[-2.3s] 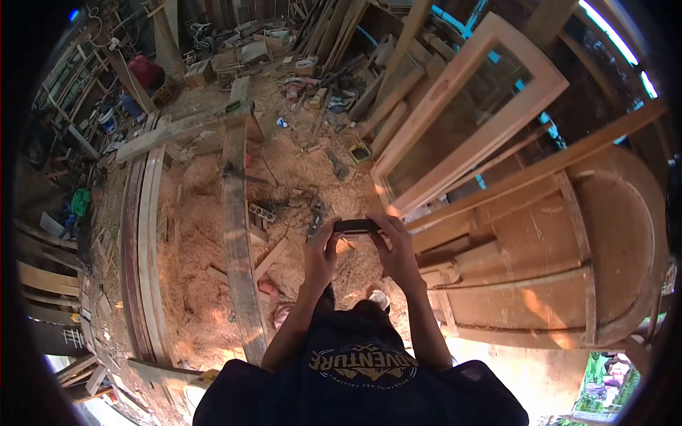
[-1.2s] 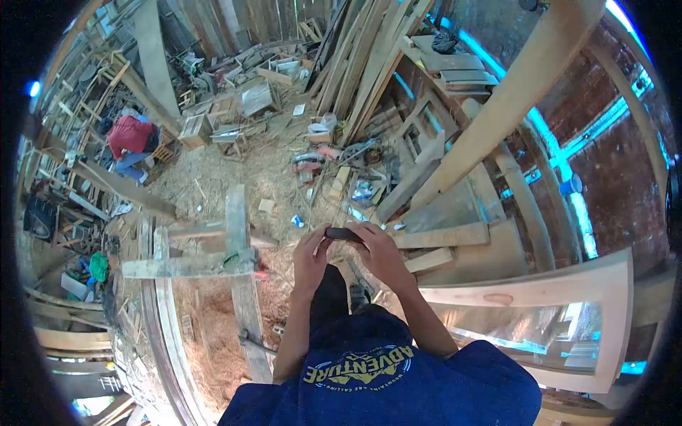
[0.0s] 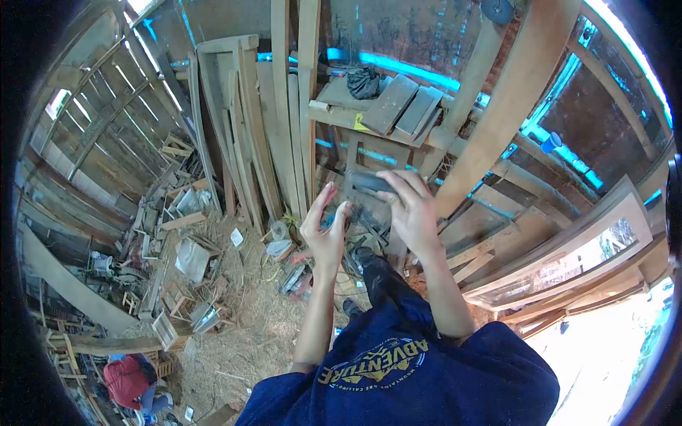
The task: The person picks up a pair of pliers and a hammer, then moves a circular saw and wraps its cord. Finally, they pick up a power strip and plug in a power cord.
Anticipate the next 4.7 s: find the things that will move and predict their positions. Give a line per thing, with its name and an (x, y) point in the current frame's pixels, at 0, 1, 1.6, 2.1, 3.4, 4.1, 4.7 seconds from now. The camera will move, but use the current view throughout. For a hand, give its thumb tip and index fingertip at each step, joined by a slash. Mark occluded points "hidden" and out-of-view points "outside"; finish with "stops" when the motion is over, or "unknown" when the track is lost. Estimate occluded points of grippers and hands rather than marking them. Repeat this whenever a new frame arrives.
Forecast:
hand saw with reddish-brown wooden handle: (370, 185) (402, 50) (383, 42) stops
left hand: (344, 204)/(328, 185) (365, 78)/(362, 76) (362, 69)/(361, 69) (367, 63)/(366, 61) (323, 168)/(320, 168) (378, 346)/(373, 347) (375, 388)/(367, 390)
right hand: (386, 194)/(382, 174) (416, 41)/(416, 28) (393, 32)/(390, 19) (391, 34)/(391, 22) (338, 144)/(334, 136) (377, 297)/(364, 293) (368, 360)/(358, 363)

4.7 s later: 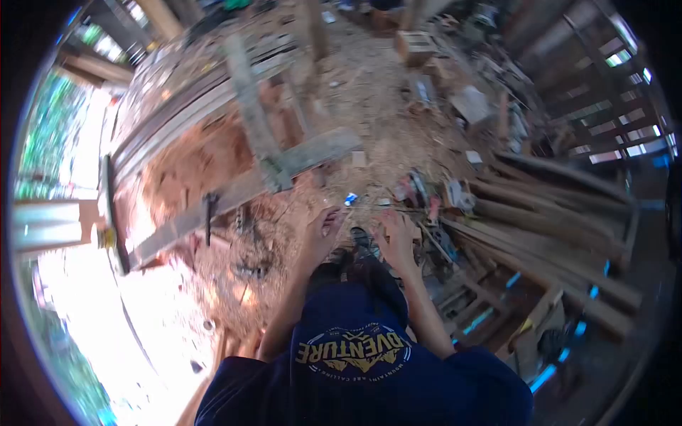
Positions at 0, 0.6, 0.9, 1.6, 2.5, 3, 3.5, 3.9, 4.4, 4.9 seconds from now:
green-handled pliers: (273, 176) (273, 176) (273, 176) (273, 176) (269, 161) (269, 179) (366, 253) (438, 296) (478, 301) (490, 315)
left hand: (340, 219)/(338, 208) (279, 258)/(276, 255) (252, 260)/(251, 258) (242, 185)/(243, 184) (256, 161)/(254, 157) (256, 192)/(254, 173) (354, 262)/(364, 245) (431, 313)/(446, 293) (474, 305)/(488, 297) (506, 293)/(509, 295)
right hand: (374, 230)/(376, 219) (299, 245)/(298, 238) (267, 248)/(267, 243) (268, 174)/(274, 165) (258, 171)/(270, 157) (254, 208)/(270, 184) (342, 275)/(381, 269) (416, 315)/(453, 318) (461, 301)/(487, 315) (491, 313)/(500, 323)

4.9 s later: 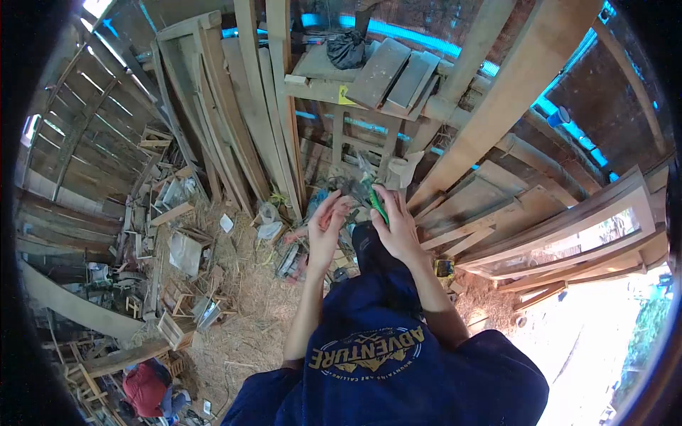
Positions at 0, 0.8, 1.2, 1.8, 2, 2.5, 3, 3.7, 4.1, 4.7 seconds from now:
green-handled pliers: (372, 190) (406, 98) (402, 74) (395, 63) stops
left hand: (341, 207)/(339, 192) (366, 117)/(367, 114) (367, 100)/(367, 96) (362, 101)/(361, 96) (371, 102)/(370, 97) (380, 118)/(380, 114) (384, 177)/(387, 172) (424, 268)/(422, 266) (506, 292)/(504, 291) (523, 320)/(521, 320)
right hand: (374, 211)/(377, 187) (413, 101)/(417, 82) (404, 73)/(411, 57) (394, 78)/(399, 56) (401, 82)/(404, 61) (413, 121)/(409, 101) (434, 188)/(434, 165) (449, 295)/(454, 295) (493, 324)/(496, 323) (500, 354)/(499, 357)

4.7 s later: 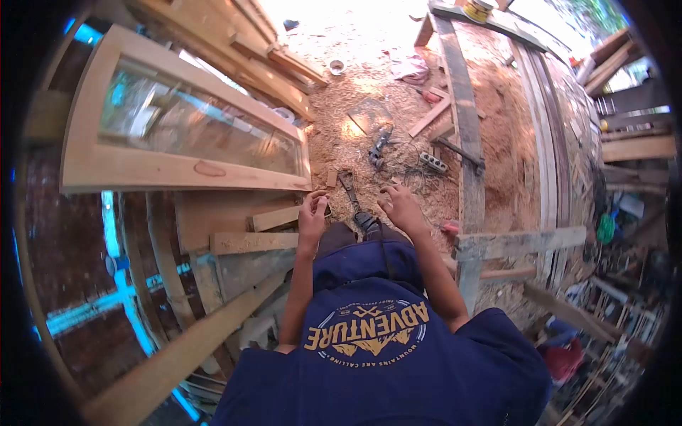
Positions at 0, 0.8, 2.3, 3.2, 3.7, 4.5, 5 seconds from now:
small hand saw with dark handle: (348, 187) (348, 187) (364, 175) (278, 382) outside outside outside
left hand: (322, 198)/(324, 193) (349, 200)/(349, 200) (357, 183)/(352, 173) (292, 404)/(279, 405) outside outside outside
right hand: (379, 202)/(384, 192) (374, 185)/(377, 181) (366, 170)/(370, 157) (285, 395)/(271, 405) outside outside outside

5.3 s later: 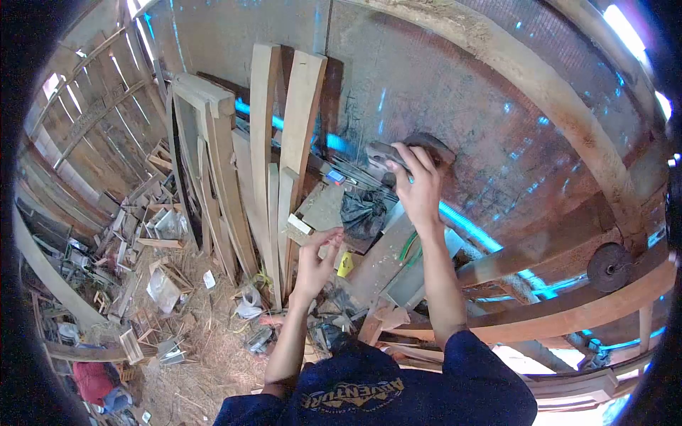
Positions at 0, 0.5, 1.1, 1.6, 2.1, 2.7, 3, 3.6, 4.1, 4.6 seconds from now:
small hand saw with dark handle: (386, 159) (376, 149) (382, 156) stops
left hand: (339, 239)/(340, 230) (335, 242)/(335, 234) (314, 252)/(314, 244) (270, 345)/(268, 337) outside/(267, 425) outside outside outside/(234, 423) (232, 401)/(234, 398) (254, 367)/(255, 366)
right hand: (393, 163)/(397, 145) (380, 153)/(383, 137) (364, 188)/(367, 173) (281, 325)/(279, 315) (281, 416)/(274, 409) outside outside (257, 418)/(253, 413) (249, 405)/(246, 396) (266, 360)/(258, 351)

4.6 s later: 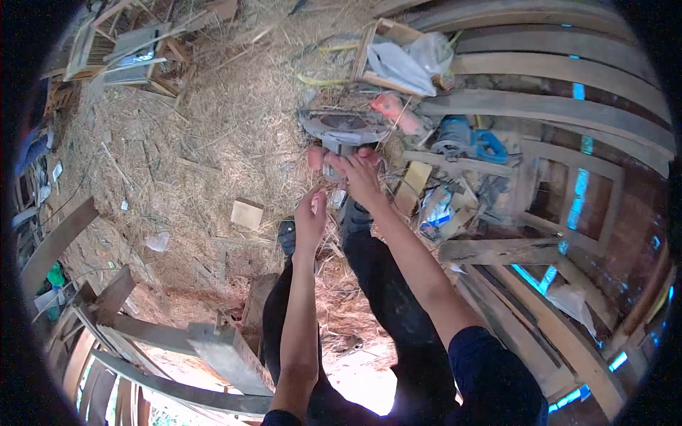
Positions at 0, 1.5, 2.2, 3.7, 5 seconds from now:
red and silver circular saw with cord: (343, 141) (473, 323) hidden outside hidden

